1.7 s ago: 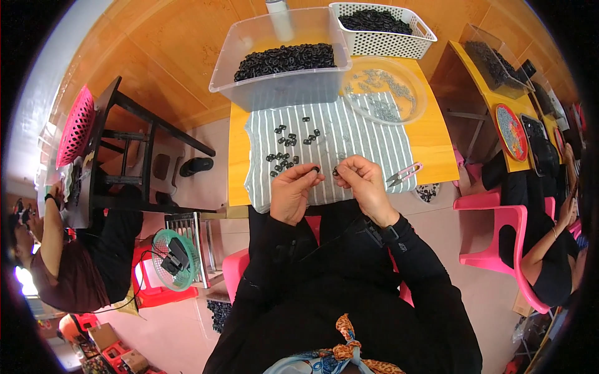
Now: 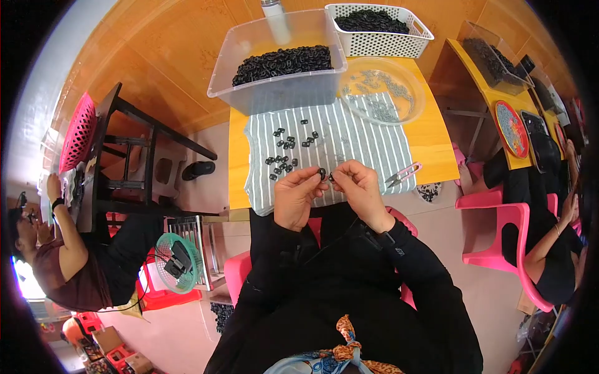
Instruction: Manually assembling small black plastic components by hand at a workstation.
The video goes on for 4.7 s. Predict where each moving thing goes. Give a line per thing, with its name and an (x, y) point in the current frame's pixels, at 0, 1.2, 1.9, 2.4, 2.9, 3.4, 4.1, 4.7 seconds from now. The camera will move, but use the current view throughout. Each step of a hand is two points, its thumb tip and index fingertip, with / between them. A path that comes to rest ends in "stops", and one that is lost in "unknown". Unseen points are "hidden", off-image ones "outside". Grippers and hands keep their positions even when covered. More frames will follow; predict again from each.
small black plastic shell: (322, 173) (329, 173) (329, 176) (322, 178) (323, 185) (324, 190) stops
small black plastic insert: (331, 178) (332, 176) (331, 178) (324, 180) (324, 187) (325, 190) hidden hidden
left hand: (315, 177)/(319, 168) (332, 182)/(326, 169) (330, 184)/(328, 171) (324, 190)/(324, 170) (321, 195)/(322, 176) stops
right hand: (336, 173)/(335, 176) (339, 173)/(337, 173) (339, 176)/(337, 175) (332, 183)/(327, 170) (330, 190)/(327, 178) (330, 194)/(326, 185) (329, 191)/(326, 185) (334, 190)/(330, 183)

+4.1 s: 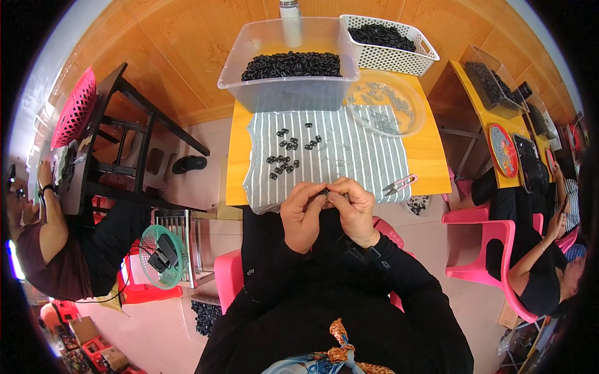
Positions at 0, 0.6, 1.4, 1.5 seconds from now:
left hand: (323, 198)/(325, 185) (319, 201)/(321, 183) (302, 186)/(302, 177) (302, 185)/(302, 177)
right hand: (330, 194)/(328, 188) (333, 194)/(330, 187) (370, 135)/outside unknown

